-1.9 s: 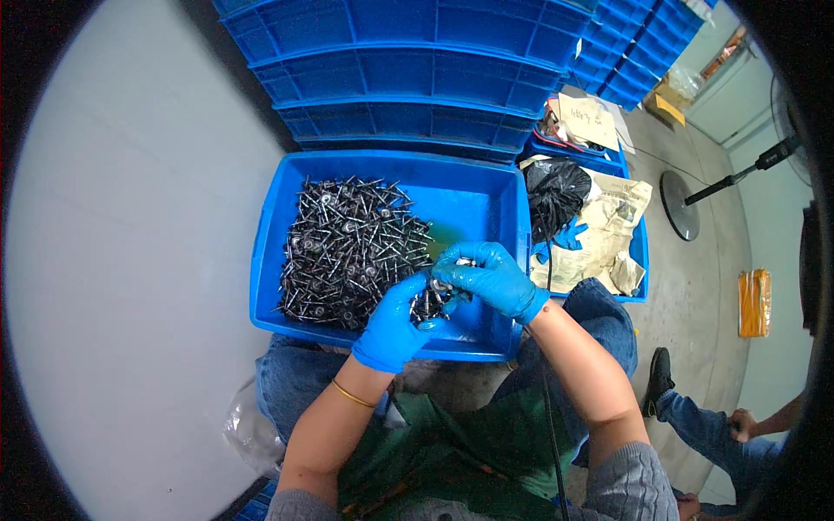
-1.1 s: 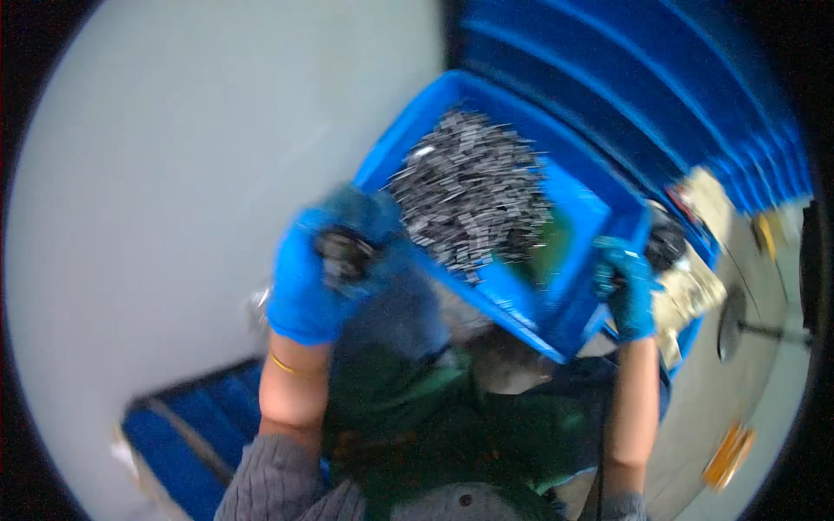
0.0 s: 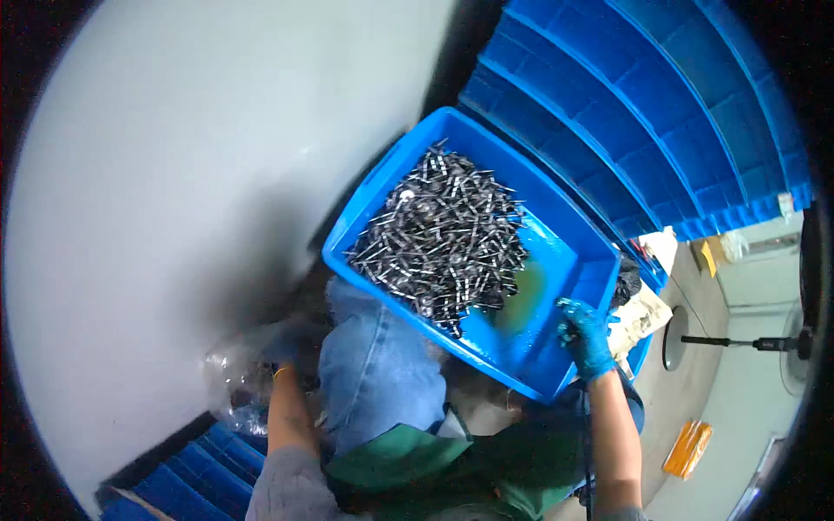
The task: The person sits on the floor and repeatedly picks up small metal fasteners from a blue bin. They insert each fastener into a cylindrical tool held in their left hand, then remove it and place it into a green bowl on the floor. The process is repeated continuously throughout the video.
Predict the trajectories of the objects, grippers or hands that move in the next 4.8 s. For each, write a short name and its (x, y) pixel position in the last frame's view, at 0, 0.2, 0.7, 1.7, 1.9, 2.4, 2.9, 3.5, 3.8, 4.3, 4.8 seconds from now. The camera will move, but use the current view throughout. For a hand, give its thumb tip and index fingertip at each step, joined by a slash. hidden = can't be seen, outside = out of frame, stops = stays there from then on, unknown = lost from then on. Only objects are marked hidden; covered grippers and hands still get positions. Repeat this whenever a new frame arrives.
bunch of metal fasteners: hidden hidden hidden (591, 349) (590, 350) (592, 352) (576, 330) (583, 327) (586, 326) (591, 323) (587, 340)
bunch of metal fasteners: hidden hidden hidden hidden hidden hidden hidden hidden hidden (578, 295) (579, 315)
left hand: (303, 337)/(293, 333) (301, 340)/(293, 337) (279, 386)/(283, 382) (580, 334)/(591, 313) (583, 336)/(594, 308) (580, 342)/(595, 303) (567, 255)/(567, 252) (568, 174)/(569, 173) (562, 185)/(566, 181) (598, 316)/(601, 282) (596, 327)/(607, 297)
right hand: (572, 309)/(561, 304) (513, 268)/(502, 265) (415, 209)/(420, 204) (596, 320)/(590, 325) (594, 317)/(589, 324) (593, 319)/(586, 321) (580, 299)/(568, 296) (456, 210)/(453, 201) (503, 202)/(502, 190) (603, 287)/(587, 286) (592, 297)/(582, 299)

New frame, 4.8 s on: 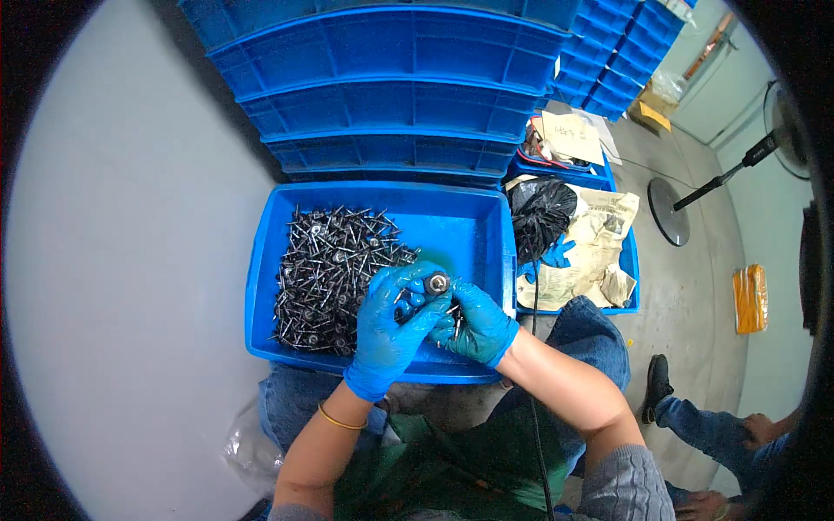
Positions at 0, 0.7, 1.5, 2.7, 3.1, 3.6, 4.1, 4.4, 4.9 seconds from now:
bunch of metal fasteners: (455, 317) (447, 300) (455, 310) hidden hidden hidden hidden hidden hidden
bunch of metal fasteners: (405, 306) (411, 286) (418, 303) (405, 312) (351, 306) (362, 292) (393, 304) (414, 295) (422, 286)
bunch of metal fasteners: hidden hidden hidden hidden hidden (415, 268) (453, 311) (453, 288) (458, 290)
left hand: (442, 303)/(429, 271) (405, 287)/(409, 279) (410, 291)/(425, 293) (391, 299)/(409, 295) (338, 295)/(347, 289) (361, 271)/(359, 252) (414, 292)/(406, 270) (406, 282)/(417, 277) (409, 275)/(425, 280)
right hand: (433, 274)/(421, 283) (440, 276)/(437, 275) (434, 288)/(421, 283) (404, 245)/(395, 239) (325, 244)/(333, 237) (400, 237)/(391, 248) (440, 271)/(429, 281) (421, 294)/(415, 271) (440, 277)/(429, 276)

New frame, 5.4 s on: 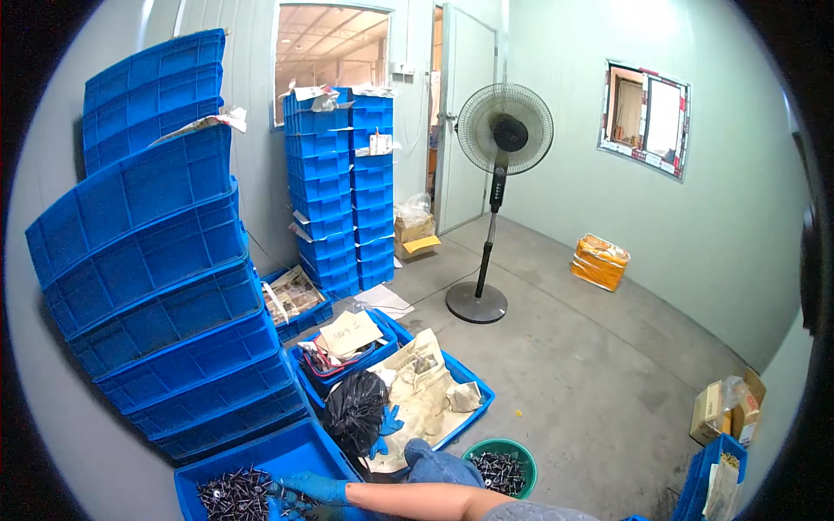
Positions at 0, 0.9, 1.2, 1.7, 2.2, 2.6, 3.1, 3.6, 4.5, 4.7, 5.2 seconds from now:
bunch of metal fasteners: (272, 504) (252, 512) (253, 513) (206, 517) outside outside (268, 513) (276, 516) (280, 514) (283, 514) (274, 514)
bunch of metal fasteners: (295, 484) (295, 473) (299, 474) (302, 482) (304, 490) (305, 497) (308, 507) (312, 507) (290, 494) (295, 500) (302, 505)
left hand: (276, 505)/(282, 502) (242, 502)/(246, 512) (241, 502)/(248, 510) (194, 507)/(192, 501) outside/(171, 514) (184, 515)/(182, 510) (280, 504)/(279, 498) (291, 509)/(275, 493) (270, 505)/(279, 501) (272, 503)/(282, 504) (261, 505)/(269, 501)
right hand: (281, 483)/(280, 494) (280, 450)/(273, 460) (285, 452)/(280, 463) (281, 471)/(278, 470) (223, 497)/(229, 491) (230, 491)/(239, 497) (284, 491)/(285, 501) (288, 489)/(291, 499) (277, 505)/(274, 499) (278, 496)/(276, 497) (279, 495)/(273, 495)

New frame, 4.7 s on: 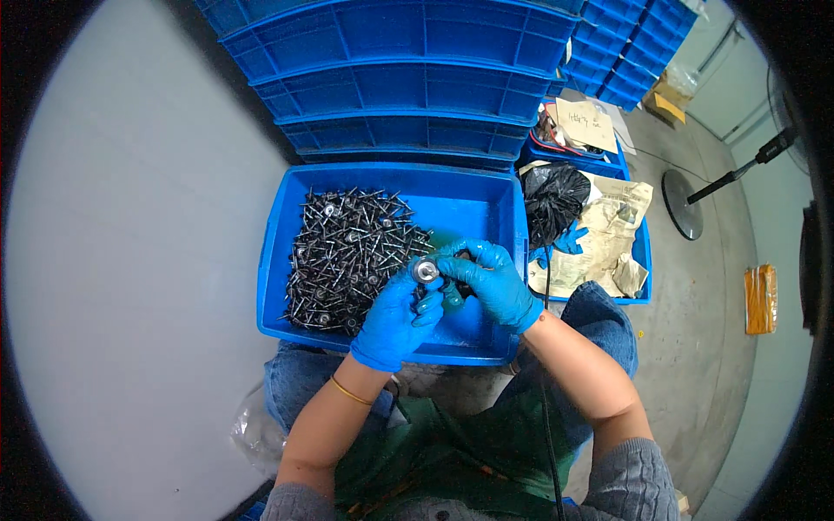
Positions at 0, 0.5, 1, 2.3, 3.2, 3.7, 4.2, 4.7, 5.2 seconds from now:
bunch of metal fasteners: (421, 287) (408, 280) (268, 269) (415, 281) (425, 294) (426, 292) (282, 267) (313, 266) (390, 271)
bunch of metal fasteners: (463, 280) (460, 289) (377, 211) (477, 288) (474, 255) (468, 258) (411, 227) (405, 210) (460, 282)
left hand: (416, 264)/(431, 272) (398, 258)/(414, 259) (248, 255)/(255, 253) (451, 277)/(436, 251) (424, 262)/(434, 267) (423, 262)/(435, 268) (268, 246)/(277, 243) (297, 238)/(304, 231) (413, 258)/(416, 248)
right hand: (442, 262)/(435, 260) (439, 259)/(425, 253) (366, 216)/(369, 212) (465, 249)/(450, 254) (451, 261)/(445, 256) (446, 263)/(436, 254) (397, 234)/(398, 227) (395, 210)/(395, 217) (447, 249)/(441, 248)

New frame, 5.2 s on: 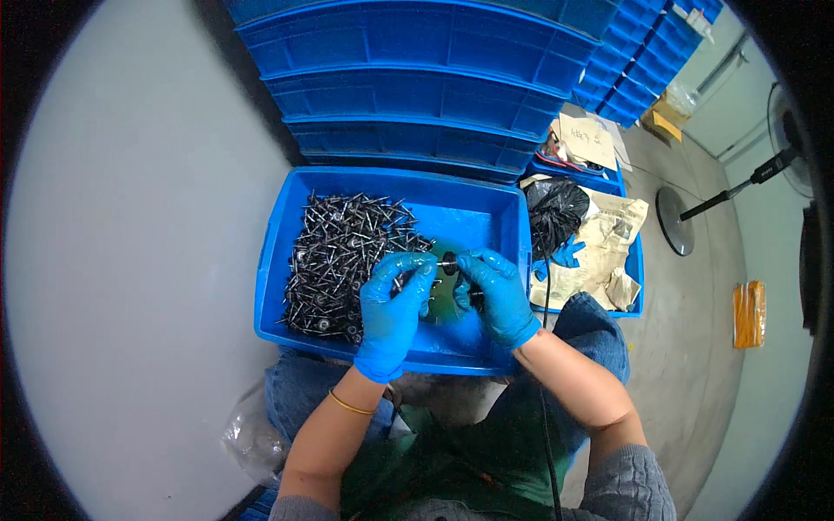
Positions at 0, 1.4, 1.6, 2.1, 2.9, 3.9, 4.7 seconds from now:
bunch of metal fasteners: (403, 281) (427, 307) (414, 296) (295, 273) (410, 287) (432, 312) (423, 308)
bunch of metal fasteners: (472, 294) (469, 275) (479, 285) (397, 235) (471, 295) (483, 286) (469, 278)
left hand: (427, 269)/(429, 259) (423, 272)/(437, 274) (408, 267)/(417, 270) (275, 242)/(283, 229) (442, 286)/(437, 264) (427, 279)/(447, 281) (424, 275)/(440, 275)
right hand: (461, 262)/(454, 260) (446, 292)/(436, 265) (465, 254)/(453, 253) (387, 243)/(390, 236) (459, 257)/(446, 268) (457, 299)/(446, 277) (450, 284)/(440, 267)

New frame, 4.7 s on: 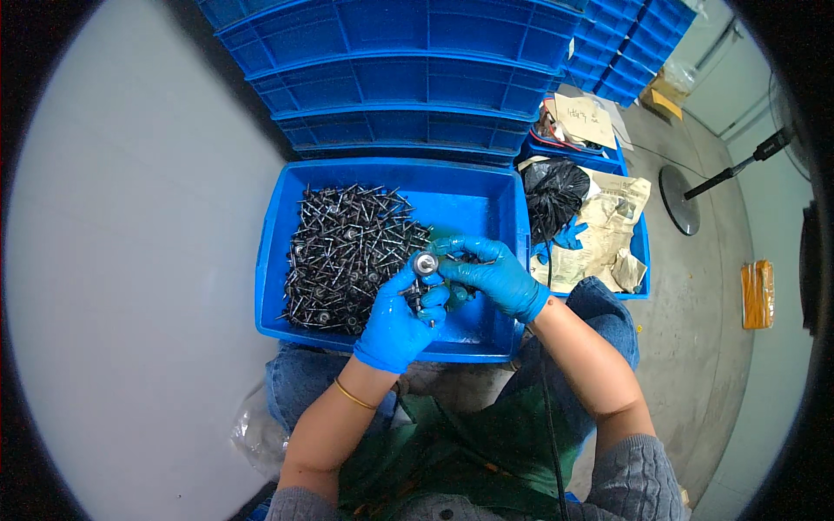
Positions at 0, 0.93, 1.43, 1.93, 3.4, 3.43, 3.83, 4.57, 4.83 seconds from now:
bunch of metal fasteners: (417, 296) (417, 295) (419, 297) (415, 290) (296, 258) (296, 257) (350, 265) (407, 283) (422, 296)
round-headed metal fastener: hidden hidden hidden hidden hidden hidden (396, 232) (442, 262) (441, 265)
left hand: (416, 261)/(433, 260) (414, 261)/(426, 265) (418, 263)/(435, 264) (413, 264)/(436, 256) (280, 235)/(282, 214) (282, 235)/(284, 214) (352, 244)/(353, 228) (440, 276)/(440, 260) (424, 265)/(433, 268)
right hand: (443, 269)/(433, 252) (451, 258)/(440, 243) (441, 259)/(431, 249) (437, 274)/(429, 247) (393, 242)/(388, 236) (393, 240)/(389, 235) (405, 242)/(400, 233) (438, 271)/(430, 258) (438, 271)/(431, 264)

